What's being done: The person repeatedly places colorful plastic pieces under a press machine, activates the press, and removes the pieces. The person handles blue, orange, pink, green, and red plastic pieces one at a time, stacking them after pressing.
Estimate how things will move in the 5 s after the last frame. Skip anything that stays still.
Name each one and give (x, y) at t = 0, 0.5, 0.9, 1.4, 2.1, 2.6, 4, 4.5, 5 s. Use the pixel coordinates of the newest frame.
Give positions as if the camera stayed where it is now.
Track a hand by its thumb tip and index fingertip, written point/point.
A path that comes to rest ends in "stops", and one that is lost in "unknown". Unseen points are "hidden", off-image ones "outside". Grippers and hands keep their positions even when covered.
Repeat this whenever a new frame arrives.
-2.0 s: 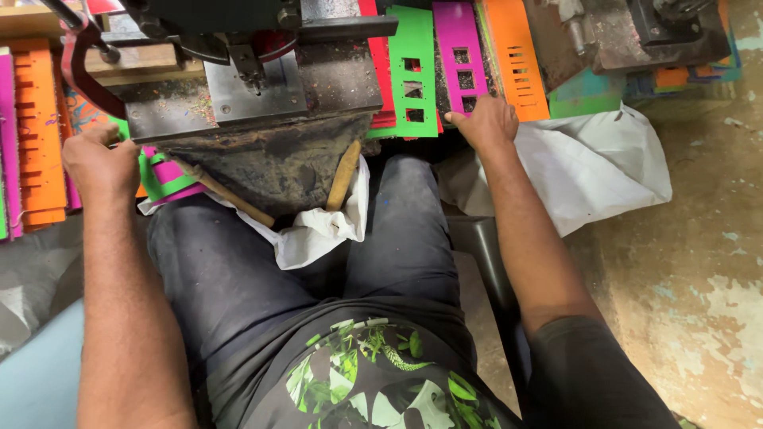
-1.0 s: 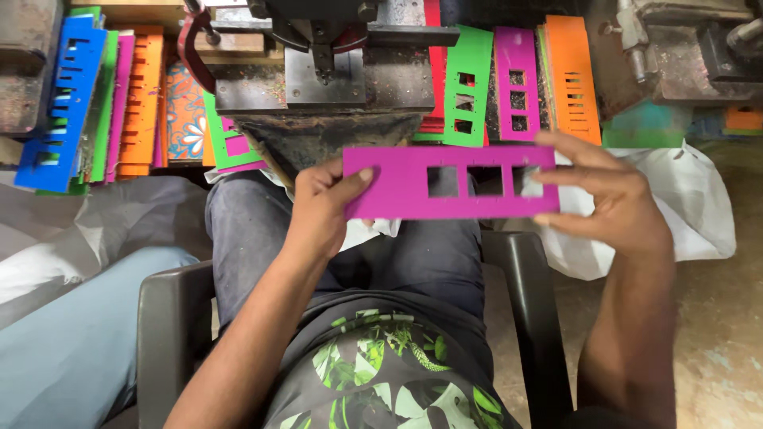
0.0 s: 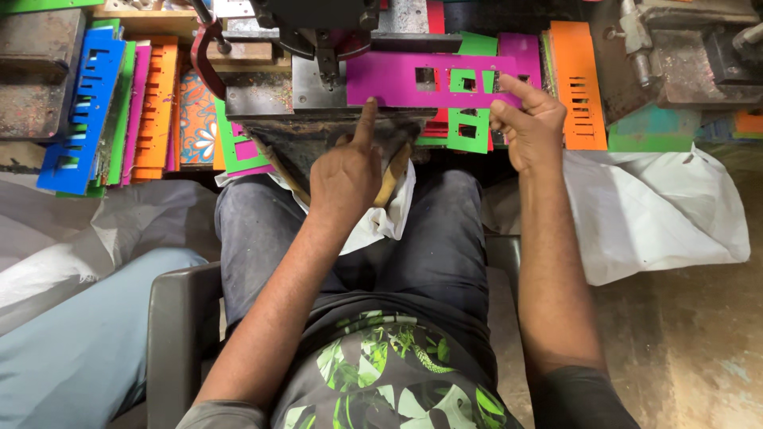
pink plastic plate with square cutouts: (434, 81) (428, 75) (426, 73) (384, 73) (364, 72) stops
left hand: (379, 153)/(368, 99) (361, 147)/(355, 96) (361, 145)/(353, 93) (322, 145)/(310, 91) (297, 146)/(292, 90) stops
right hand: (495, 104)/(504, 77) (488, 93)/(515, 64) (488, 93)/(513, 65) (448, 96)/(470, 65) (429, 96)/(455, 64) stops

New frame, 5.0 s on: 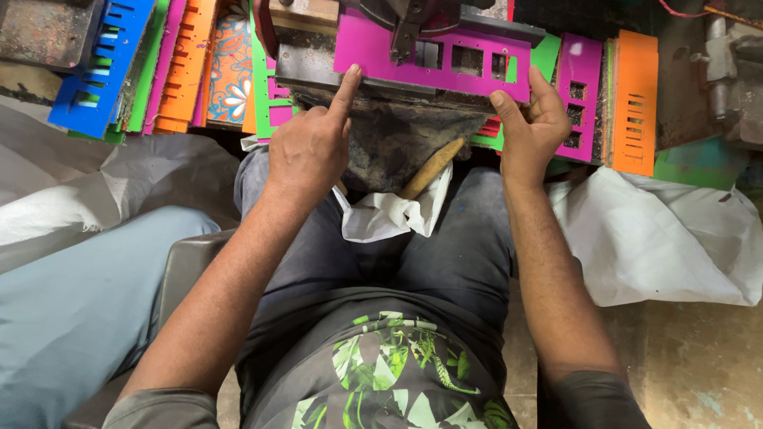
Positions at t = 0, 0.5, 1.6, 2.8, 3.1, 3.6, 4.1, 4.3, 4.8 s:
pink plastic plate with square cutouts: (432, 56) (434, 55) (440, 54) (351, 189) (249, 134) (237, 95) (233, 100) (250, 61) (277, 112)
left hand: (345, 126)/(354, 67) (345, 129)/(352, 67) (338, 82)/(326, 47) (245, 138)/(250, 136) (233, 114)/(244, 133) (230, 95)/(234, 96) (235, 86)/(234, 81) (235, 40)/(230, 36) outside/(272, 21)
right hand: (497, 93)/(530, 66) (499, 92)/(529, 65) (552, 75)/(543, 60) (449, 210)/(445, 204) (322, 178)/(318, 175) (358, 192)/(351, 185) (338, 209)/(328, 204) (399, 220)/(388, 210) (589, 180)/(603, 175)

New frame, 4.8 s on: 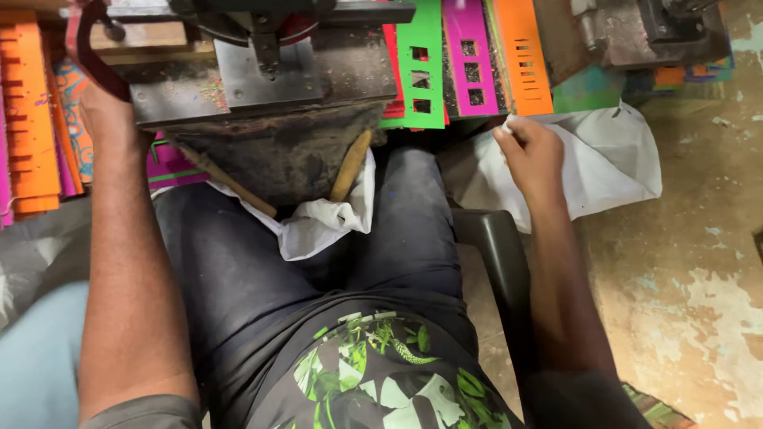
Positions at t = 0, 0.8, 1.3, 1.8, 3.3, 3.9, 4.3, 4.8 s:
pink plastic plate with square cutouts: (469, 55) (477, 46) (463, 75) (426, 98) (318, 56) stops
left hand: (106, 32)/(134, 54) (87, 139)/(76, 122) (301, 160)/(311, 144) (335, 95)/(344, 90) (225, 131)/(225, 92) stops
right hand: (497, 134)/(508, 126) (476, 92)/(500, 76) (520, 161)/(532, 118) (493, 125)/(498, 98) (390, 82)/(408, 43) stops

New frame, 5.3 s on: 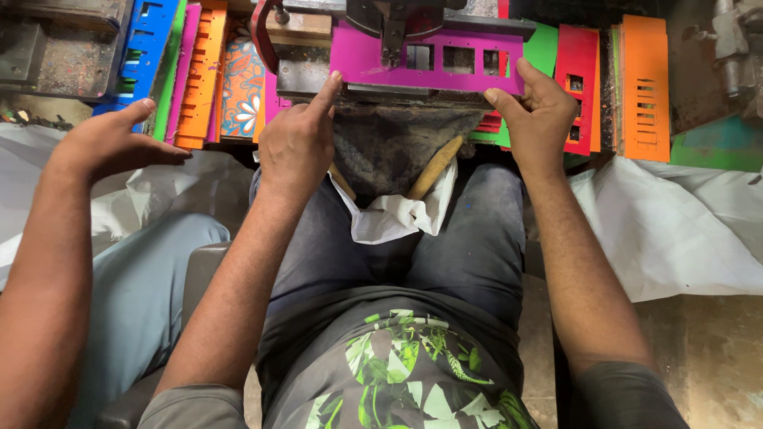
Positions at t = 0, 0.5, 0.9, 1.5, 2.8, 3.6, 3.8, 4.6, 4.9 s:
pink plastic plate with square cutouts: (427, 57) (424, 57) (424, 56) (424, 55) (429, 49) (428, 49) (426, 68) (269, 137) (256, 81)
left hand: (327, 114)/(338, 73) (331, 112)/(338, 73) (329, 113)/(338, 71) (330, 113)/(338, 70) (335, 93)/(333, 66) (328, 56)/(333, 67) (328, 80)/(334, 90) (279, 161)/(286, 160) (240, 82)/(248, 84)
right hand: (492, 93)/(517, 61) (493, 93)/(517, 60) (494, 92)/(518, 59) (493, 91)/(517, 57) (522, 70)/(520, 53) (524, 70)/(519, 52) (522, 88)/(523, 66) (328, 219)/(324, 207) (407, 227)/(397, 212)

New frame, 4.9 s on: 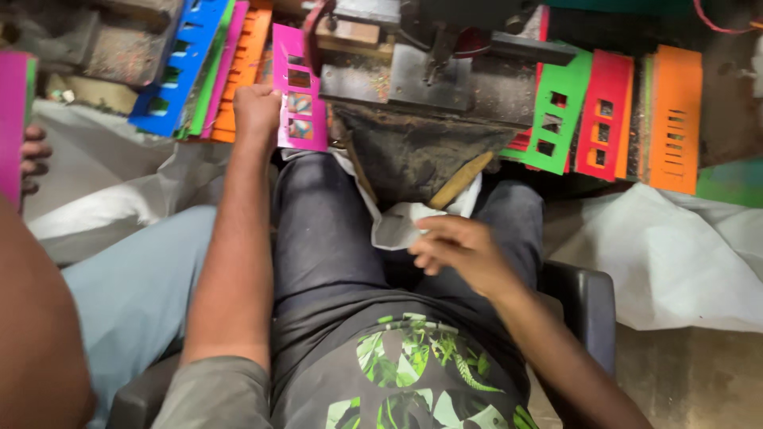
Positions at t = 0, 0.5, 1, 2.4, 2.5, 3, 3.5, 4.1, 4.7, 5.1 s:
pink plastic plate with square cutouts: (299, 88) (322, 132) (310, 106) stops
red plastic plate with square cutouts: (603, 114) (603, 114) (609, 116) (542, 109) (539, 100) (533, 90) (517, 85) (463, 75) stops
left hand: (277, 83)/(284, 85) (320, 76)/(308, 83) (308, 94)/(295, 74) (463, 123)/(439, 95) (459, 139)/(446, 94) (439, 145)/(447, 96) (417, 141)/(428, 94) (368, 131)/(377, 84) stops
right hand: (428, 242)/(418, 225) (564, 164)/(596, 160) (604, 151)/(623, 151) (602, 157)/(616, 133) (596, 149)/(609, 127) (590, 130)/(625, 105) (575, 127)/(608, 99) (526, 113)/(556, 85) stops

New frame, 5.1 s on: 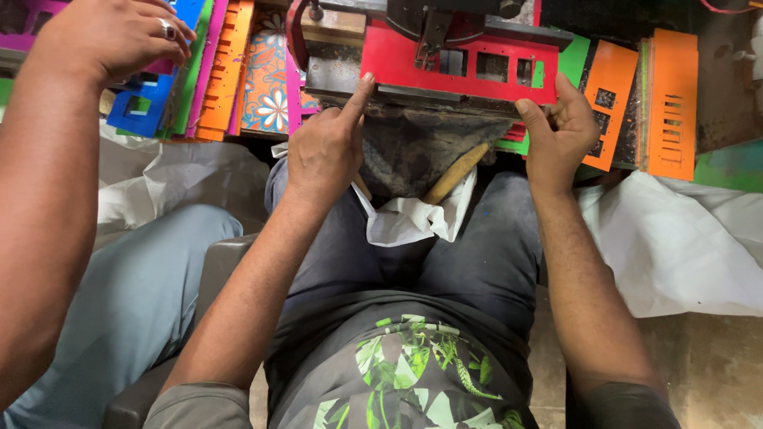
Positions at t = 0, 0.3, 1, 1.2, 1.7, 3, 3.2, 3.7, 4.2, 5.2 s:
red plastic plate with square cutouts: (459, 63) (459, 63) (460, 63) (460, 63) (459, 63) (464, 56) (469, 49) (471, 57) (473, 58) (297, 182)
left hand: (359, 120)/(370, 73) (358, 119)/(370, 74) (358, 119)/(372, 74) (358, 119)/(370, 75) (357, 120)/(371, 75) (377, 79)/(365, 47) (374, 67)/(362, 39) (363, 53)/(359, 46) (366, 52)/(365, 47) (158, 207)/(181, 203)
right hand: (523, 102)/(554, 75) (524, 102)/(554, 75) (525, 102)/(556, 75) (525, 101)/(557, 74) (524, 102)/(555, 76) (569, 67)/(561, 62) (577, 58)/(570, 52) (575, 52)/(564, 53) (576, 54)/(567, 56) (399, 191)/(394, 189)

